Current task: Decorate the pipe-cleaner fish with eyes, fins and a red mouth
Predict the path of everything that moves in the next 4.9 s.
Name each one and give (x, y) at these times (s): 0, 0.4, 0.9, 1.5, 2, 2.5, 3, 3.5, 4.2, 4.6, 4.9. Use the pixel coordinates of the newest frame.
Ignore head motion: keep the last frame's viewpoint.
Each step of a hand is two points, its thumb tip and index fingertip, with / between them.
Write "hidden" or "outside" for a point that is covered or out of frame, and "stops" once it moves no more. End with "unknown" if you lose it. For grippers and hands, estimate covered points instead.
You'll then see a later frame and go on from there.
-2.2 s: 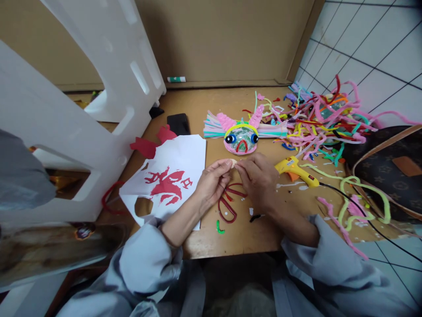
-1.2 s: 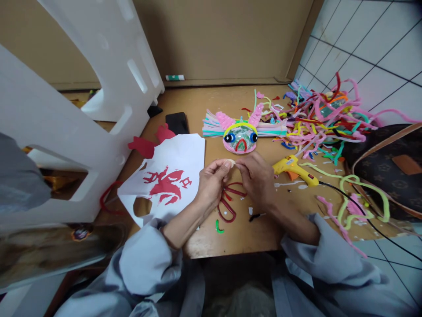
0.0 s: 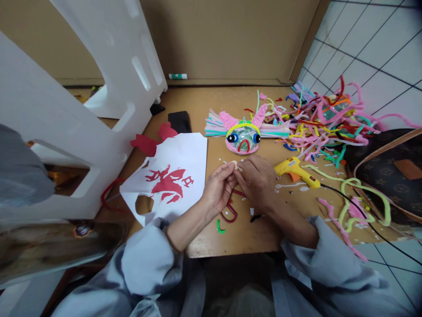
left hand: (237, 165)/(231, 169) (240, 162)/(239, 164) (243, 165)/(237, 166) (239, 164)/(235, 165) (241, 163)/(236, 164) (241, 162)/(235, 168) (241, 163)/(236, 167) (243, 165)/(236, 171) (247, 168)/(238, 175) (245, 166)/(237, 172) (241, 165)/(233, 170)
right hand: (237, 167)/(238, 174) (237, 167)/(236, 168) (237, 165)/(234, 164) (235, 167)/(237, 169) (239, 165)/(239, 172) (238, 165)/(237, 169) (239, 166)/(233, 160) (239, 166)/(234, 169) (247, 163)/(244, 170) (244, 165)/(241, 171) (239, 168)/(235, 172)

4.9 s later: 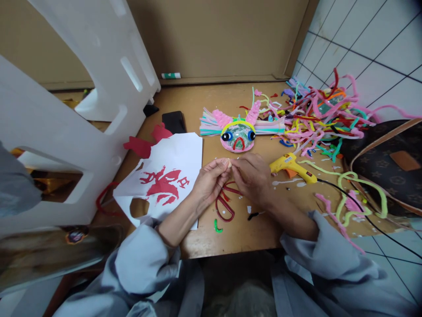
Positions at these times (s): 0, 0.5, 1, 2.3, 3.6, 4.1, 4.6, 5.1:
small pale yellow pipe-cleaner coil: (229, 163) (230, 163) (233, 165) (229, 162) (216, 151) (218, 154) (219, 154) (221, 156)
yellow hot glue gun: (289, 162) (289, 162) (289, 162) (289, 162) (291, 128) (263, 132) (260, 135) (260, 135)
left hand: (235, 164)/(228, 169) (232, 162)/(225, 170) (237, 162)/(233, 168) (233, 162)/(229, 165) (218, 151)/(216, 154) (219, 150)/(218, 158) (220, 151)/(218, 160) (223, 153)/(221, 162)
right hand: (234, 166)/(231, 170) (231, 167)/(231, 173) (233, 165)/(235, 171) (255, 152)/(248, 148) (284, 142)/(294, 126) (259, 142)/(267, 140) (257, 145)/(266, 142) (256, 145)/(266, 143)

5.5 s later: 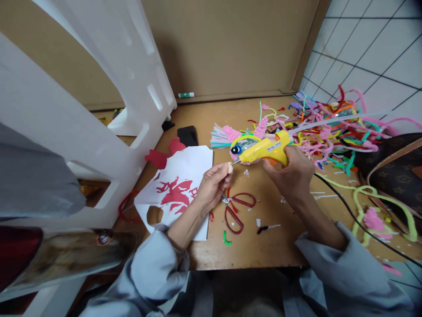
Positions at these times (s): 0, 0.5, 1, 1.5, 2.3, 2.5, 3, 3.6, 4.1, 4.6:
yellow hot glue gun: (268, 149) (267, 149) (268, 149) (269, 149) (270, 149) (270, 150) (271, 150) (284, 175) (289, 182) (289, 182)
right hand: (268, 159)/(277, 159) (268, 160)/(276, 159) (270, 160)/(276, 162) (271, 160)/(279, 163) (272, 161)/(279, 163) (273, 161)/(279, 162) (272, 160)/(283, 165) (279, 183)/(290, 180) (257, 165)/(250, 162) (246, 168)/(239, 169)

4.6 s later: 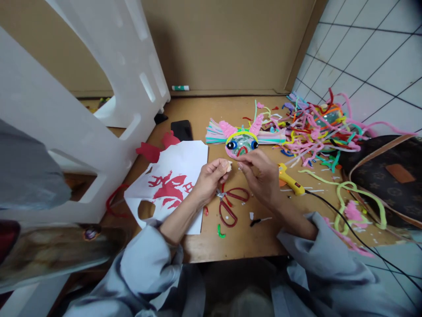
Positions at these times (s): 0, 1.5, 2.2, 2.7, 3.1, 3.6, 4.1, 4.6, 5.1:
left hand: (233, 163)/(228, 171) (236, 165)/(230, 174) (236, 164)/(229, 172) (235, 165)/(232, 174) (232, 164)/(232, 174) (226, 161)/(228, 179) (227, 162)/(227, 179) (228, 161)/(226, 179) (224, 159)/(229, 165)
right hand: (242, 162)/(235, 163) (238, 167)/(236, 174) (236, 173)/(234, 176) (230, 172)/(234, 173) (232, 171)/(235, 173) (232, 169)/(236, 173) (233, 169)/(237, 171) stops

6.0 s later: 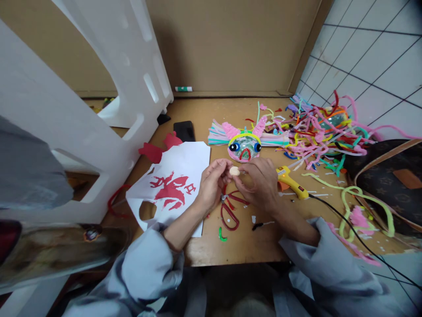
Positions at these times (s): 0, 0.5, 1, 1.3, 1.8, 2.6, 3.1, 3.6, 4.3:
left hand: (228, 162)/(230, 166) (229, 163)/(226, 168) (237, 172)/(236, 166) stops

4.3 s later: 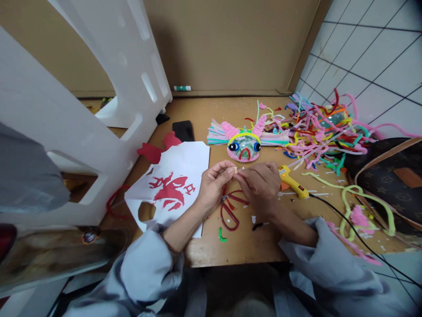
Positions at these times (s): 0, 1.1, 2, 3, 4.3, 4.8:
right hand: (237, 174)/(239, 177) (235, 172)/(234, 171) (234, 176)/(236, 173) (237, 166)/(248, 178) (247, 163)/(255, 178) (237, 172)/(234, 166)

